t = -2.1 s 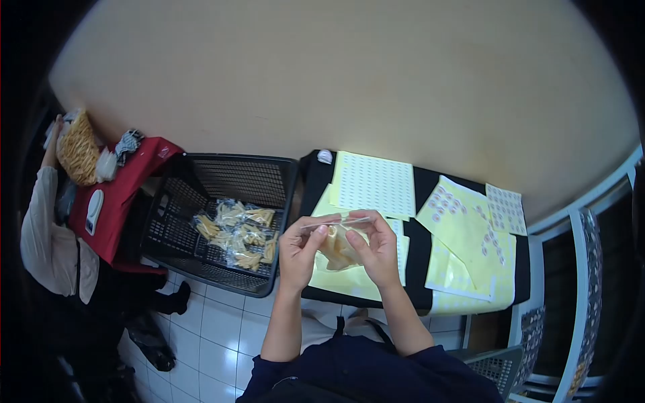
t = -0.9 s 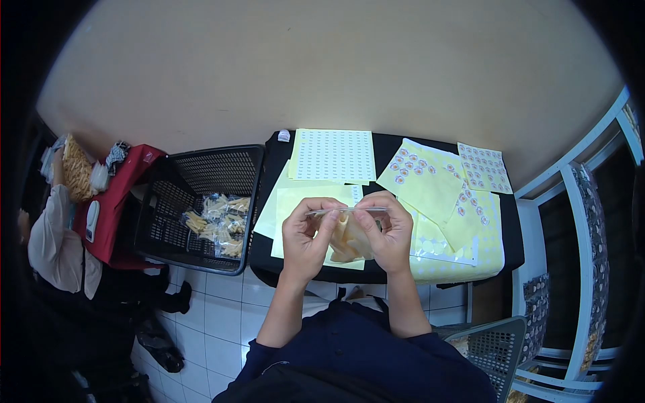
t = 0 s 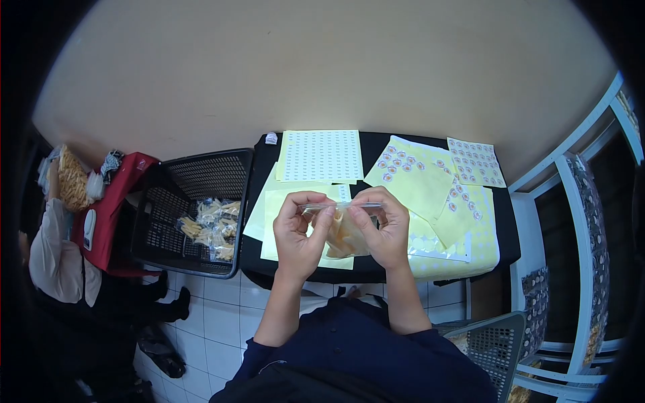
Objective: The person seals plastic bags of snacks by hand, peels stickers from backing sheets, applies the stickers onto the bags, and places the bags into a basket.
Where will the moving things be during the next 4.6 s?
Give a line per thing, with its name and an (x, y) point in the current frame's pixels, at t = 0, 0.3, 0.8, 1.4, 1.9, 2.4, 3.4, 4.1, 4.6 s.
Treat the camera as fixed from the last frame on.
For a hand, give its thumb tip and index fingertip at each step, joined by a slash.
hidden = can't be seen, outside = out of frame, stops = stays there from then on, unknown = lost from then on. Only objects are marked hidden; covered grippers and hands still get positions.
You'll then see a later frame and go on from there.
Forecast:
clear zip bag of snack sticks: (344, 231) (347, 226) (352, 232) (350, 232) (356, 227) (347, 240) (316, 253) (303, 243) (306, 245)
left hand: (330, 211)/(322, 197) (335, 207)/(321, 188) (349, 210)/(325, 170) (347, 210)/(313, 168) (333, 201)/(312, 164) (342, 230)/(316, 179) (305, 248)/(306, 232) (291, 231)/(310, 219) (292, 231)/(309, 218)
right hand: (351, 210)/(354, 204) (356, 207)/(358, 201) (359, 210)/(362, 206) (358, 210)/(359, 206) (373, 200)/(368, 198) (355, 228)/(356, 226) (341, 237)/(336, 225) (338, 235)/(344, 217) (340, 230)/(343, 223)

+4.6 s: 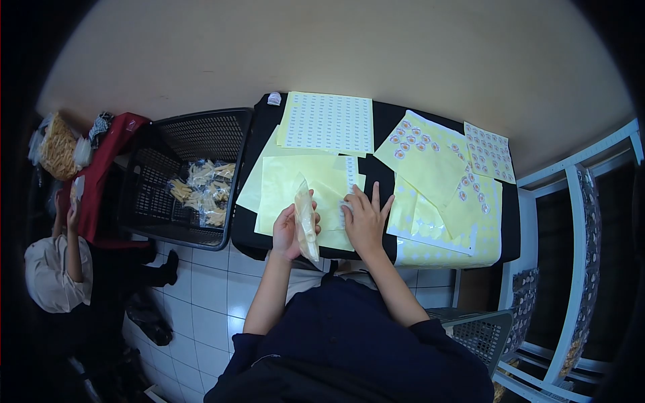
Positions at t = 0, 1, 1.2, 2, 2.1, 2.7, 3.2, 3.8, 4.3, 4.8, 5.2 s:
clear zip bag of snack sticks: (306, 222) (338, 216) (339, 215) (347, 228) (344, 228) (354, 220) (394, 201) (400, 203) (410, 182) (377, 183) (370, 192)
round pink logo sticker: hidden hidden hidden hidden hidden hidden (422, 146) (425, 147) (431, 173) (414, 174) (377, 202)
small white label sticker: (346, 205) (332, 201) (331, 202) hidden hidden hidden hidden hidden hidden hidden hidden
left hand: (292, 205)/(312, 192) (338, 217)/(332, 196) (339, 217)/(333, 194) (333, 215)/(339, 200) (330, 210)/(338, 202) (343, 191)/(346, 185) (429, 177)/(408, 148) (428, 179)/(403, 151) (416, 140)/(415, 131) (379, 204)/(367, 167) (373, 215)/(361, 179)
right hand: (345, 207)/(349, 199) (334, 208)/(337, 206) (333, 206)/(337, 204) (337, 211)/(374, 171) (335, 209)/(373, 171) (435, 162)/(442, 154) (424, 147)/(426, 142) (429, 147)/(431, 146) (434, 172)/(466, 150) (423, 178)/(432, 170) (387, 206)/(394, 202)

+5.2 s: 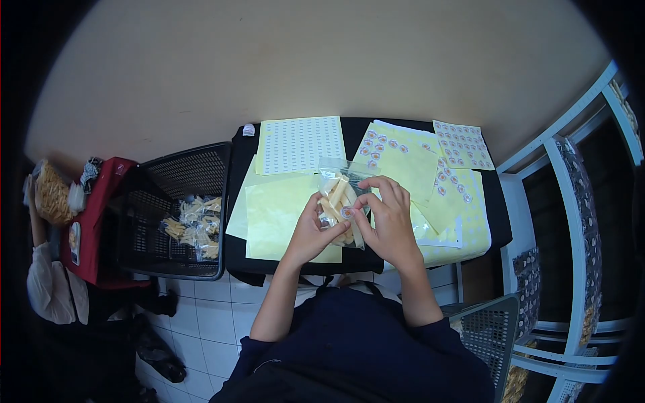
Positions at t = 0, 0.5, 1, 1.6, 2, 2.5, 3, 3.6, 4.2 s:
clear zip bag of snack sticks: (341, 204) (340, 208) (346, 208) (343, 210) (354, 212) (483, 272) (441, 340) hidden hidden
left hand: (348, 224)/(333, 193) (346, 222)/(333, 196) (348, 226)/(335, 197) (338, 211)/(335, 196) (353, 223)/(345, 195) (423, 277)/(421, 221) (382, 242)/(384, 221) (210, 245)/(215, 236) (177, 273)/(157, 265)
right hand: (358, 214)/(364, 208) (355, 218)/(360, 214) (351, 213)/(369, 195) (348, 223)/(359, 188) (355, 215)/(370, 189) (490, 277)/(510, 278) (448, 339)/(460, 348) (381, 162)/(382, 159) (206, 230)/(208, 224)

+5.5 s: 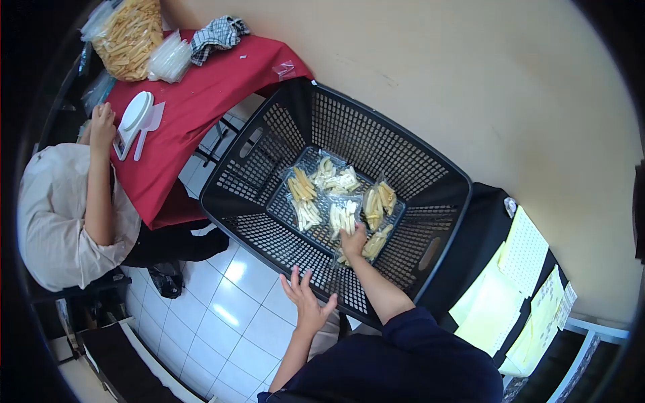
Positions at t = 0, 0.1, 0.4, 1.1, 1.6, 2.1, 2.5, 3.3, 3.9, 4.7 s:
clear zip bag of snack sticks: (344, 217) (341, 209) (384, 264) (531, 392) (538, 400) (540, 397) (534, 392) (503, 338) (498, 329) (504, 333)
left hand: (335, 295)/(308, 272) (334, 293)/(303, 272) (353, 287)/(336, 260) (529, 374)/(532, 369) (537, 384)/(555, 371) (539, 383)/(553, 373) (534, 376)/(549, 354) (502, 323)/(504, 312) (498, 313)/(500, 307) (501, 316)/(504, 311)
right hand: (343, 230)/(355, 224) (336, 226)/(351, 220) (379, 287)/(396, 268) (539, 372)/(540, 368) (540, 384)/(543, 381) (542, 381)/(542, 378) (545, 374)/(540, 369) (526, 331)/(533, 323) (501, 339)/(515, 336) (505, 339)/(517, 335)

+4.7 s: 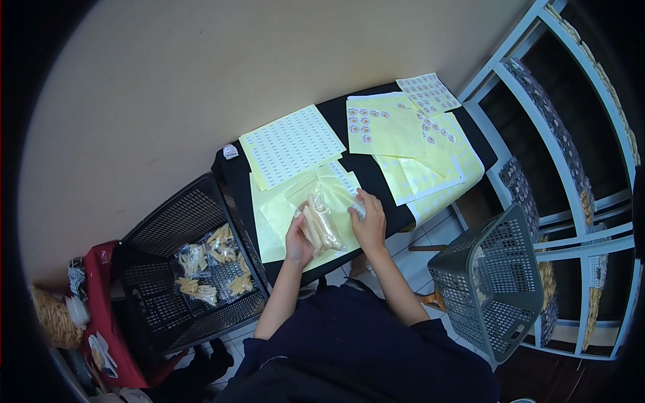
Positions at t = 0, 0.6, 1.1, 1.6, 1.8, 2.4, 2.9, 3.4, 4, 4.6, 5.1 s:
clear zip bag of snack sticks: (319, 219) (322, 218) (328, 220) (334, 222) (326, 224) (316, 222) (316, 217) (321, 218) (336, 222) (353, 219) (343, 211)
small white label sticker: hidden hidden (354, 205) (364, 193) (313, 208) (303, 212) (304, 214) (305, 217) hidden hidden hidden
right hand: (352, 210)/(357, 192) (354, 209)/(357, 196) (353, 209)/(358, 198) (364, 196)/(371, 185) (320, 208)/(328, 189) (308, 210)/(315, 194) (305, 213)/(313, 192) (308, 212)/(320, 187) (361, 193)/(360, 186) (399, 135)/(400, 124) (376, 112)/(378, 109)

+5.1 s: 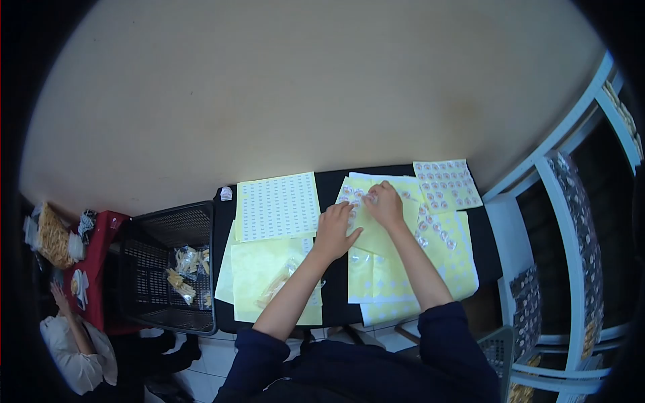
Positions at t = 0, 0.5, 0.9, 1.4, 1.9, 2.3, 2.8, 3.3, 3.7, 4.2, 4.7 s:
clear zip bag of snack sticks: (279, 286) (279, 286) (279, 286) (279, 286) (279, 286) (279, 286) (283, 301) (281, 300) (282, 298) (286, 299) (372, 361)
round pink logo sticker: (372, 197) (371, 195) (378, 191) (394, 204) (292, 260) (264, 278) (281, 293) (280, 291) (281, 292) (281, 305) (366, 371)
left hand: (359, 231)/(351, 203) (371, 230)/(356, 189) (370, 230)/(361, 200) (379, 228)/(374, 203) (293, 265)/(287, 263) (259, 280)/(266, 274) (287, 321)/(270, 290) (286, 319)/(269, 293) (288, 320)/(273, 293) (284, 322)/(265, 294) (362, 371)/(368, 351)
right hand: (368, 198)/(372, 195) (370, 197)/(371, 199) (378, 188)/(379, 192) (403, 201)/(399, 197) (306, 256)/(305, 246) (272, 278)/(274, 276) (285, 292)/(293, 288) (286, 290)/(295, 288) (287, 292)/(293, 287) (282, 308)/(328, 302) (366, 375)/(389, 359)

